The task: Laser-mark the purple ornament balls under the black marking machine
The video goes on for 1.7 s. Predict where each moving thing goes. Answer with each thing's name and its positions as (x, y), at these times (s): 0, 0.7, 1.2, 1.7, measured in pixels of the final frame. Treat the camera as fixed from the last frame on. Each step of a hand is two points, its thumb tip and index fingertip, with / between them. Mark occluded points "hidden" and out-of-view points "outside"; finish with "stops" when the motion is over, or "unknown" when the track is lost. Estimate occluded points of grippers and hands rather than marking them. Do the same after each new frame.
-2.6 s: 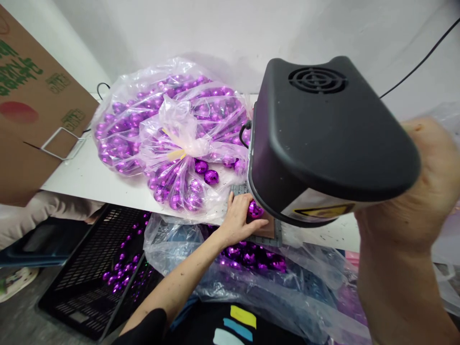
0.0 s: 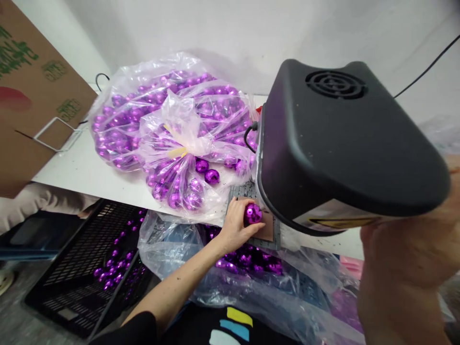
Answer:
purple ornament ball: (212, 176) (210, 175) (222, 189) (239, 210)
left hand: (262, 223)/(257, 205) (216, 177)/(211, 174) (216, 184)/(225, 180) (245, 216)/(243, 202)

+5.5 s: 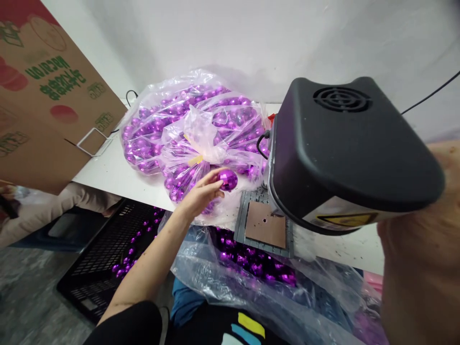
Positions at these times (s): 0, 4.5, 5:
left hand: (225, 181)/(229, 169) (224, 191)/(221, 176) (218, 182)/(216, 182)

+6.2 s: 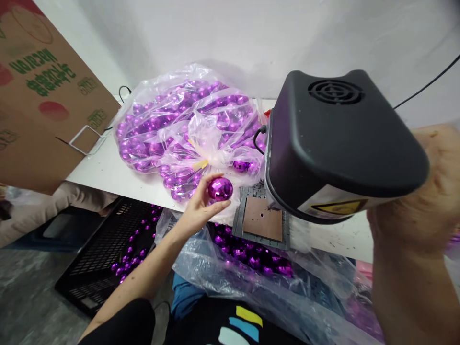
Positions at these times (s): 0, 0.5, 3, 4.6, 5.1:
purple ornament ball: (221, 189) (250, 210) (266, 213) hidden hidden
left hand: (231, 202)/(224, 177) (252, 212)/(252, 200) (276, 223)/(273, 206) (231, 217)/(234, 211) (212, 203)/(215, 197)
right hand: (402, 133)/(372, 152) (418, 133)/(372, 153) (328, 244)/(325, 235) unknown

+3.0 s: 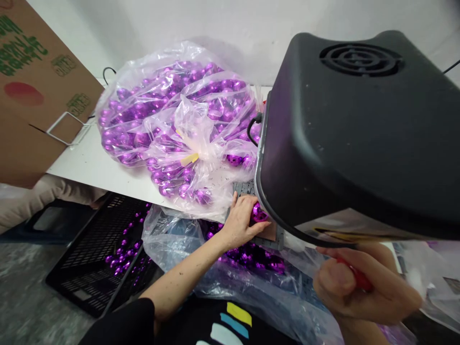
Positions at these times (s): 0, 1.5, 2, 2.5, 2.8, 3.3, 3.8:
purple ornament ball: hidden hidden hidden (216, 191) (220, 183) (230, 203) (251, 208)
left hand: (269, 223)/(267, 204) (221, 217)/(224, 210) (202, 200)/(207, 194) (213, 197)/(224, 185) (223, 188)/(226, 176) (231, 200)/(236, 199) (258, 220)/(255, 198)

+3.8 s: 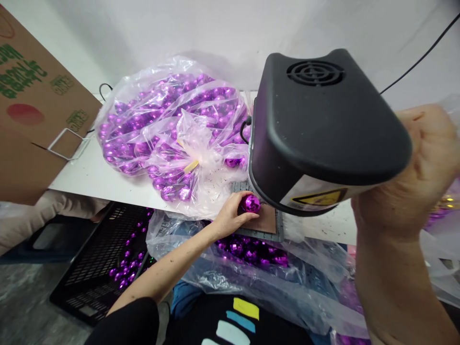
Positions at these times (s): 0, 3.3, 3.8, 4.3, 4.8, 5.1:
purple ornament ball: hidden hidden hidden (211, 186) (218, 187) (233, 203)
knotted plastic bag of purple balls with yellow tie: (192, 166) (190, 164) (209, 164) (206, 160) stops
left hand: (258, 215)/(254, 195) (150, 176)/(143, 172) (180, 170)/(181, 172) (212, 189)/(215, 180) (224, 199)/(216, 173) (225, 193)/(236, 195)

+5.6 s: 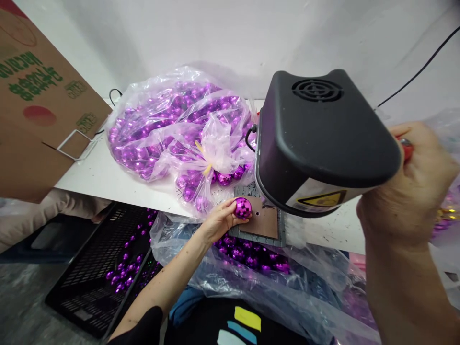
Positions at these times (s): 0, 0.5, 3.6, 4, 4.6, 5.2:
purple ornament ball: (243, 208) (248, 205) (238, 240) hidden hidden hidden
purple ornament ball: (224, 177) (224, 177) (224, 177) (224, 176) (235, 204) (245, 205)
left hand: (238, 202)/(245, 200) (250, 208)/(247, 195) (244, 248)/(244, 222) (229, 177)/(227, 174) (229, 192)/(240, 197) (246, 205)/(245, 196)

